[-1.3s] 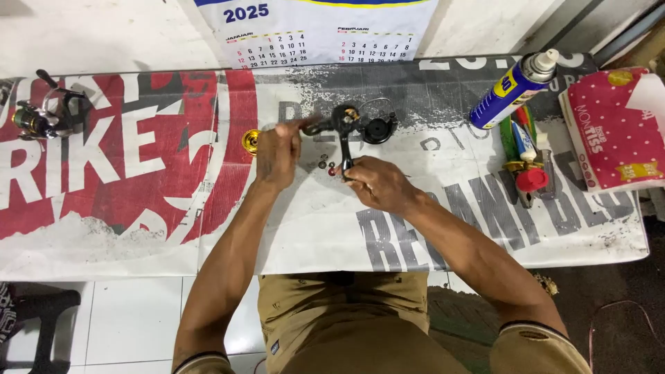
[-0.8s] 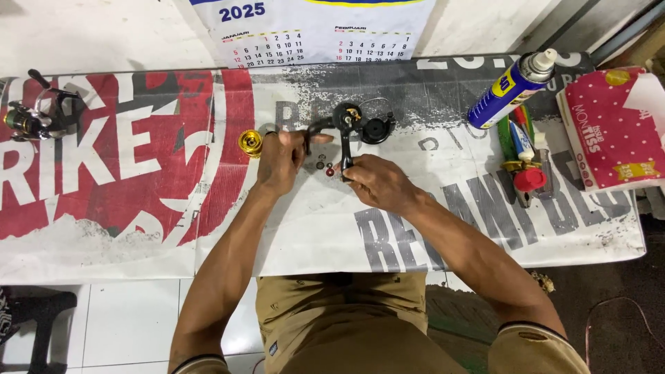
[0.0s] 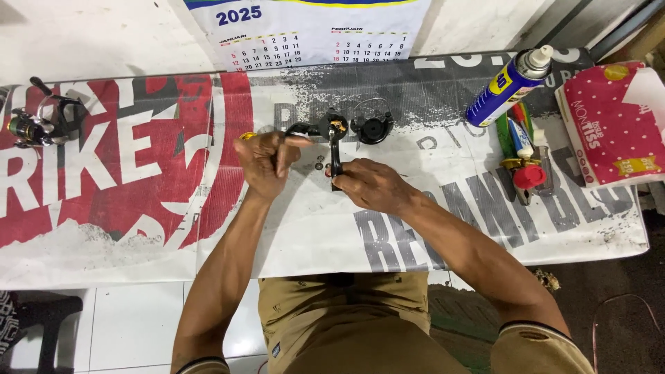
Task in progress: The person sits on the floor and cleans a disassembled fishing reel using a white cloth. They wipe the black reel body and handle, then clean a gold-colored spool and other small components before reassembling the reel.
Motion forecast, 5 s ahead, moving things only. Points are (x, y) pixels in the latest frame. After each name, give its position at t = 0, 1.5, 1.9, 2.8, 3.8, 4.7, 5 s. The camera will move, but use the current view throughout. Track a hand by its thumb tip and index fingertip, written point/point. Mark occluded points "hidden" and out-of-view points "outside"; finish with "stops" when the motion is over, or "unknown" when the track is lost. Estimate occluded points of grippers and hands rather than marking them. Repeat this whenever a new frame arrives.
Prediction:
black fishing reel body with crank handle: (334, 129) (330, 138) (326, 135) (324, 129) (331, 125) (333, 106) (330, 101)
small crumpled white cloth: hidden hidden (354, 195) (360, 181) (355, 179) (380, 150) (385, 136)
left hand: (233, 144)/(289, 136) (334, 147)/(324, 107) (323, 139)/(323, 113) (314, 137)/(326, 110) (322, 134)/(311, 108) (298, 127)/(310, 118) (304, 128)/(306, 119)
right hand: (342, 180)/(334, 183) (337, 196)/(334, 192) (336, 195)/(336, 187) (340, 179)/(339, 168) (338, 175)/(332, 167) (366, 150)/(361, 131) (371, 138)/(378, 119)

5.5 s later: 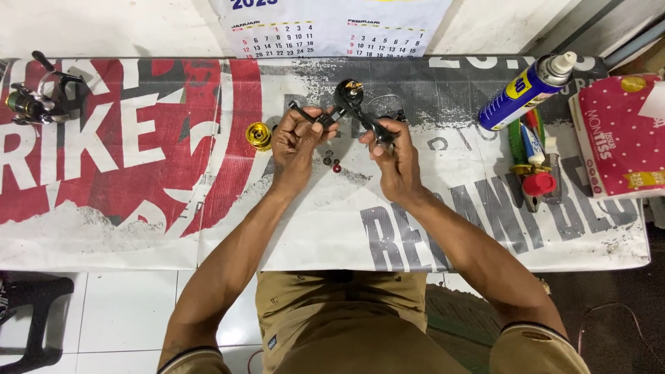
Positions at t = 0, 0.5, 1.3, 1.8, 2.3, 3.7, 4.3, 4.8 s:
black fishing reel body with crank handle: (349, 97) (349, 106) (354, 123) (357, 124) (355, 111) (349, 125) (360, 135) (339, 137)
left hand: (318, 123)/(319, 111) (325, 125)/(320, 110) (328, 130)/(313, 119) (321, 128)/(320, 101) (328, 128)/(321, 112) (347, 150)/(341, 143) (363, 164)/(331, 104) (340, 148)/(330, 107)
right hand: (376, 146)/(375, 130) (362, 157)/(354, 149) (352, 179)/(346, 166) (365, 177)/(354, 167) (362, 168)/(354, 166) (368, 147)/(383, 115) (396, 132)/(393, 114) (376, 141)/(381, 116)

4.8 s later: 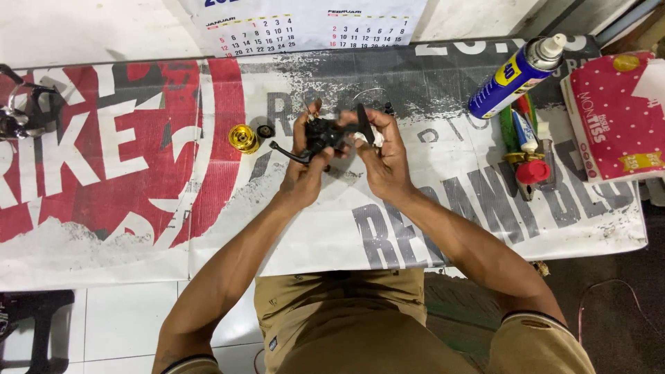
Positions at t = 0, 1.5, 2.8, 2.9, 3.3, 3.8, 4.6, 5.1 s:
black fishing reel body with crank handle: (323, 135) (331, 152) (325, 146) (325, 146) (327, 148) (320, 145) (289, 124) (289, 125)
small crumpled white cloth: (370, 138) hidden (359, 158) (359, 159) (356, 157) (361, 141) (364, 132) (348, 149)
left hand: (325, 147)/(312, 104) (335, 164)/(347, 123) (334, 157)/(342, 122) (335, 158)/(342, 123) (330, 163)/(332, 128) (322, 151)/(331, 124) (282, 140)/(292, 101) (276, 139)/(296, 102)
right hand: (361, 137)/(366, 111) (340, 159)/(348, 175) (342, 153)/(340, 147) (341, 152)/(340, 149) (341, 156)/(335, 161) (347, 143)/(345, 130) (357, 129)/(353, 115) (348, 153)/(340, 149)

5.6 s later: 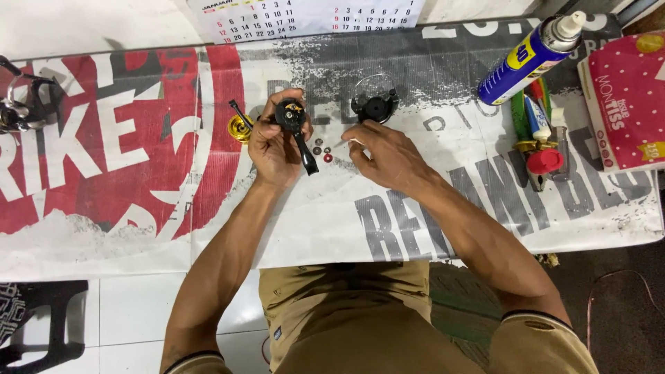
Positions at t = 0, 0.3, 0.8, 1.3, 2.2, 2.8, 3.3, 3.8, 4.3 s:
black fishing reel body with crank handle: (291, 116) (301, 123) (320, 134) (326, 139) (322, 134) (327, 135) (313, 129) (304, 121) (308, 123)
small crumpled white cloth: (352, 141) (352, 146) (351, 133) (343, 136) (349, 139) (348, 135) (353, 125) (352, 121) (345, 129)
left hand: (277, 131)/(297, 94) (289, 133)/(301, 104) (306, 143)/(335, 111) (321, 148)/(343, 117) (314, 141)/(339, 103) (317, 148)/(342, 108) (294, 132)/(329, 96) (285, 127)/(316, 89) (289, 128)/(320, 90)
right hand: (353, 150)/(344, 143) (355, 146)/(341, 136) (351, 134)/(350, 122) (355, 141)/(344, 129) (361, 141)/(347, 130) (358, 139)/(345, 126) (370, 125)/(357, 111) (373, 123)/(354, 111) (366, 127)/(349, 118)

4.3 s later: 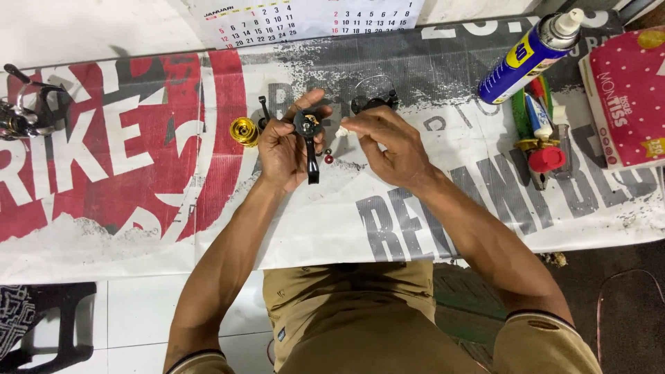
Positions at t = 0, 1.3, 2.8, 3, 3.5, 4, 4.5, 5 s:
black fishing reel body with crank handle: (308, 125) (316, 123) (311, 123) (311, 123) (315, 123) (324, 127) stops
small crumpled white cloth: (343, 130) (352, 132) (357, 131) (356, 130) (349, 135) (350, 129) (348, 139) (347, 137)
left hand: (288, 130)/(319, 92) (304, 130)/(318, 84) (298, 130)/(318, 91) (298, 130)/(318, 90) (302, 130)/(321, 91) (311, 133)/(325, 93) (317, 134)/(321, 90) (316, 132)/(326, 90)
right hand: (364, 128)/(346, 119) (343, 137)/(343, 120) (349, 135)/(343, 112) (357, 131)/(344, 127) (361, 132)/(343, 124) (346, 127)/(344, 111) (337, 141)/(347, 131) (343, 141)/(349, 134)

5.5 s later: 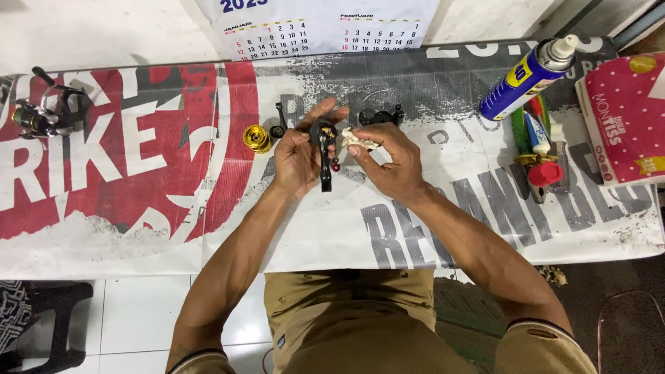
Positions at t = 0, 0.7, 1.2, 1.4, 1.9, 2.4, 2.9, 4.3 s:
black fishing reel body with crank handle: (323, 135) (329, 140) (328, 138) (324, 132) (338, 132) (335, 128) (332, 127) (320, 126)
small crumpled white cloth: (356, 141) (344, 139) (351, 142) (353, 141) (358, 140) (345, 141) (356, 137) (358, 155)
left hand: (307, 138)/(332, 100) (323, 147)/(343, 108) (315, 142)/(336, 105) (308, 137)/(330, 102) (331, 137)/(333, 101) (327, 131)/(328, 97) (318, 132)/(330, 100) (301, 115)/(306, 94)
right hand: (352, 146)/(355, 132) (362, 144)/(347, 135) (356, 151)/(352, 135) (354, 146)/(351, 133) (356, 141)/(357, 131) (354, 148)/(347, 136) (358, 140)/(361, 130) (362, 150)/(351, 148)

